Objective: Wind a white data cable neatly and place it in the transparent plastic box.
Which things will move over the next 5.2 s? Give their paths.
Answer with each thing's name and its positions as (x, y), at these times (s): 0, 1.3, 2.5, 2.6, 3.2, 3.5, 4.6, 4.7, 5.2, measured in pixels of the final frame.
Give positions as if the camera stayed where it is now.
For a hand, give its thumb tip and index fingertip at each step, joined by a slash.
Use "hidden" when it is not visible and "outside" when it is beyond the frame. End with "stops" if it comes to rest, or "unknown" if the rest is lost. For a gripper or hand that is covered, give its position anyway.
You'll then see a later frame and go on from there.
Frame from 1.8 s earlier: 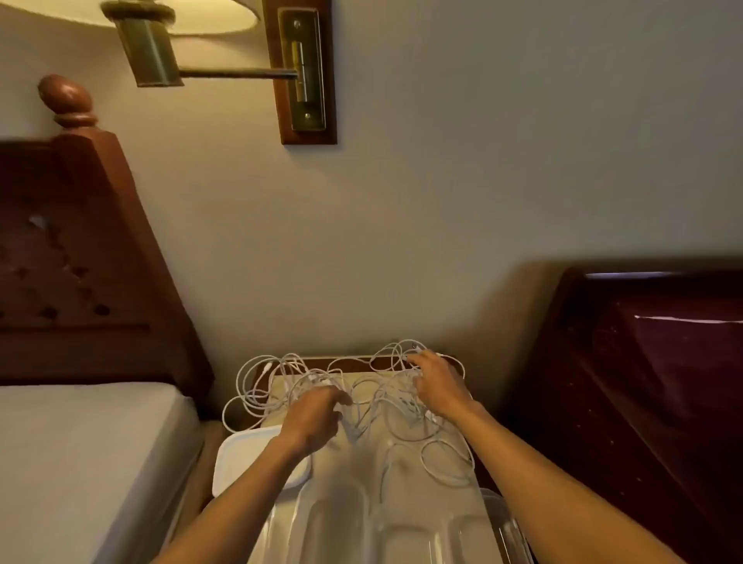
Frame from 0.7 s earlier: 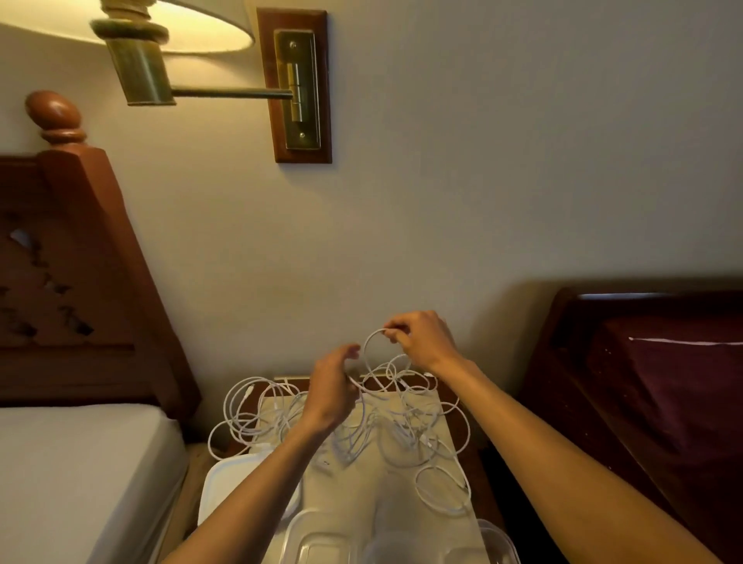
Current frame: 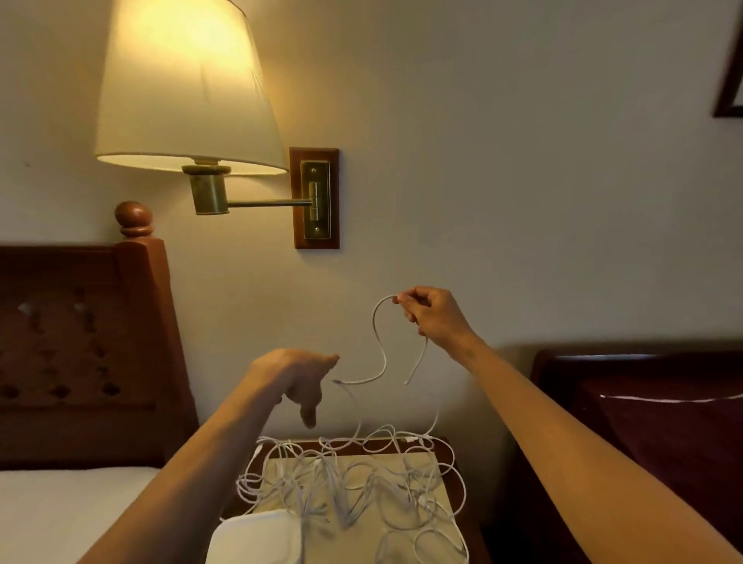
white data cable: (381, 361) (386, 353) (405, 353) (415, 364) (424, 357) (418, 352) (412, 334) (424, 305) (423, 344)
left hand: (315, 413)/(339, 352) (379, 340)/(386, 308) (380, 400)/(374, 428) (401, 421)/(390, 441) (421, 321)/(414, 333) (400, 310)/(388, 332) (396, 296)/(384, 318) (378, 308)/(372, 336) (436, 338)/(412, 377)
right hand: (403, 295)/(396, 303) (410, 313)/(418, 344) (461, 288)/(462, 300) (444, 296)/(440, 310) (418, 334)/(398, 359) (431, 312)/(427, 330) (433, 297)/(429, 322) (459, 270)/(465, 286) (417, 308)/(401, 339)

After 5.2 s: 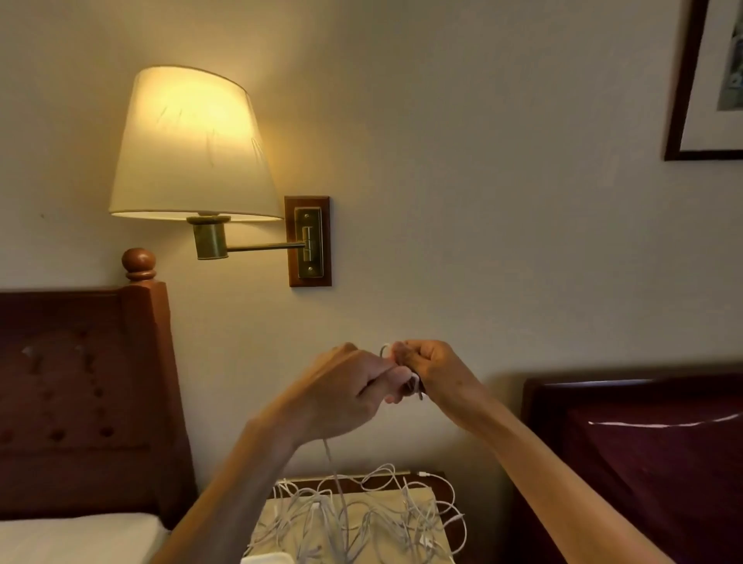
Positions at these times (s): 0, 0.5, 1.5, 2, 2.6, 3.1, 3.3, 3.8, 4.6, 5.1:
white data cable: (403, 374) (391, 364) (389, 368) (407, 347) (383, 384) (399, 330) (391, 369) (382, 390) (401, 357) (373, 409)
left hand: (413, 369)/(392, 405) (379, 317)/(377, 342) (383, 316)/(369, 338) (393, 440)/(379, 456) (363, 343)/(360, 355) (365, 426)/(359, 450) (401, 440)/(380, 462) (361, 355)/(360, 364) (335, 429)/(347, 444) (377, 376)/(376, 370)
right hand: (399, 341)/(384, 371) (406, 326)/(391, 354) (395, 332)/(379, 362) (414, 310)/(398, 331) (386, 349)/(374, 376) (414, 291)/(403, 305) (383, 332)/(372, 358) (393, 353)/(382, 386) (421, 324)/(411, 342) (377, 369)/(372, 405)

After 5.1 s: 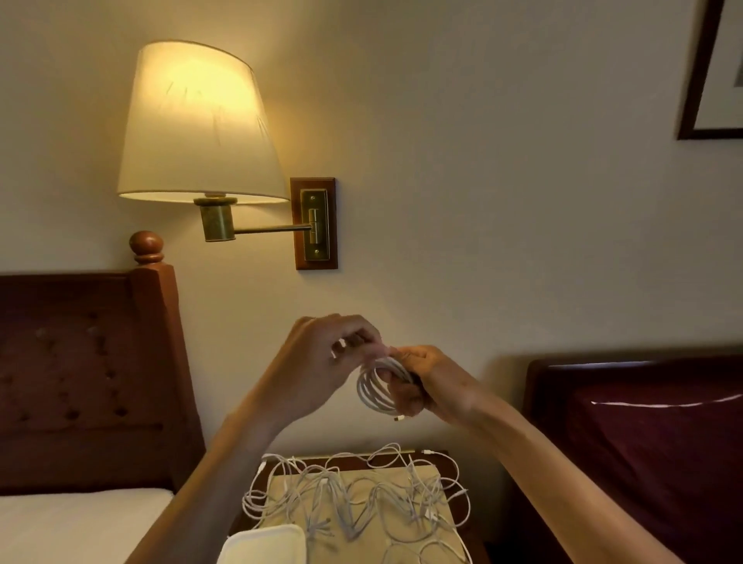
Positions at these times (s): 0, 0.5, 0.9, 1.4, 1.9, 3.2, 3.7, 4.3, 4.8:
white data cable: (383, 385) (391, 367) (380, 361) (377, 363) (373, 365) (368, 390) (373, 388) (352, 408) (355, 379)
left hand: (388, 352)/(386, 348) (380, 346)/(392, 373) (366, 331)/(377, 364) (358, 336)/(359, 371) (348, 339)/(358, 365) (351, 357)/(347, 379) (366, 358)/(362, 391) (358, 384)/(344, 408) (349, 348)/(362, 377)
right hand: (387, 347)/(382, 382) (402, 324)/(388, 359) (394, 322)/(384, 336) (403, 340)/(393, 344) (388, 340)/(367, 353) (381, 352)/(383, 355) (383, 338)/(383, 352) (379, 355)/(371, 360) (364, 368)/(361, 362)

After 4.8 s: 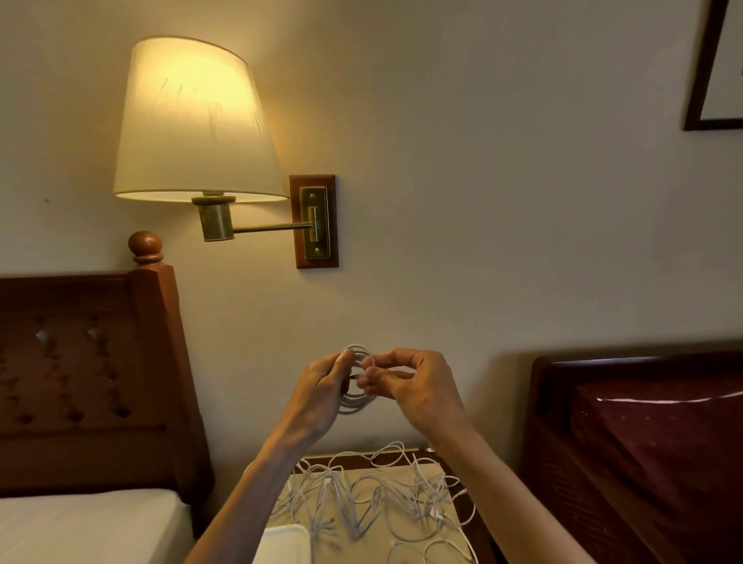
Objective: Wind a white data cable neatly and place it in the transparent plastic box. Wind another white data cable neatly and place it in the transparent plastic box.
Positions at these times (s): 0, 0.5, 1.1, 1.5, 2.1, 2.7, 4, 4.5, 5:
white data cable: (358, 379) (364, 377) (365, 378) (374, 383) (386, 378) (393, 389) outside outside outside
left hand: (350, 348)/(364, 377) (354, 344)/(359, 371) (353, 341)/(348, 372) (360, 347)/(359, 378) (374, 377)/(359, 383) (355, 388)/(347, 394) outside outside outside
right hand: (366, 368)/(363, 362) (373, 369)/(397, 349) (405, 384)/(405, 364) (390, 372)/(387, 356) (396, 360)/(389, 378) (398, 370)/(391, 386) outside outside outside

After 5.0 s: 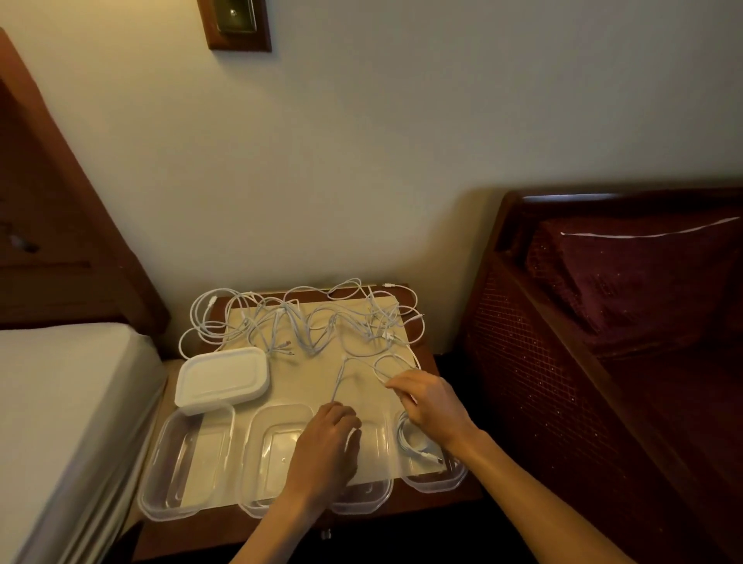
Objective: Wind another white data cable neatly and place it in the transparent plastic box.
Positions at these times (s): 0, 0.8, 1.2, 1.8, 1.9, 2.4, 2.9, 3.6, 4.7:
white data cable: (374, 363) (330, 266) (337, 218) (330, 142) (328, 142) (296, 110) (284, 120) (393, 126) (442, 16)
left hand: (358, 438)/(362, 433) (354, 322)/(359, 323) (241, 164)/(270, 196) (331, 115)/(338, 93) (325, 101)/(332, 113) (257, 80)/(265, 79) (216, 102)/(220, 110) (381, 162)/(326, 191) (390, 108)/(357, 149)
right hand: (398, 389)/(386, 382) (355, 258)/(364, 265) (382, 130)/(359, 152) (353, 78)/(353, 83) (362, 75)/(355, 98) (393, 134)/(392, 172) (438, 136)/(440, 167) (385, 50)/(361, 83) outside

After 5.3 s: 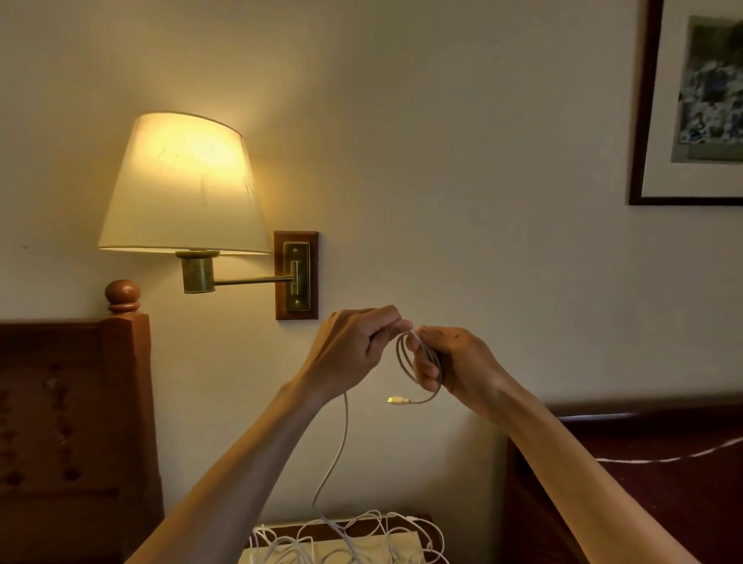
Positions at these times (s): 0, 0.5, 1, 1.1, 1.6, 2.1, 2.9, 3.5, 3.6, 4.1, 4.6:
white data cable: (416, 364) (451, 313) (409, 351) (403, 350) (422, 332) (393, 386) (383, 394) (384, 411) (399, 392) (392, 409) (383, 425)
left hand: (406, 322)/(403, 331) (390, 361)/(375, 392) (404, 311)/(396, 329) (397, 308)/(383, 323) (342, 387)/(340, 414) (377, 357)/(363, 370) (384, 429)/(365, 451) (346, 369)/(335, 388) (320, 378)/(317, 396) (394, 447)/(365, 473) (361, 404)/(338, 408)
right hand: (419, 330)/(411, 353) (466, 271)/(463, 284) (406, 314)/(397, 345) (402, 316)/(392, 346) (435, 295)/(434, 309) (378, 346)/(373, 384) (374, 360)/(368, 388) (390, 373)/(381, 394) (410, 358)/(404, 374) (381, 376)/(371, 402) (380, 396)/(375, 424)

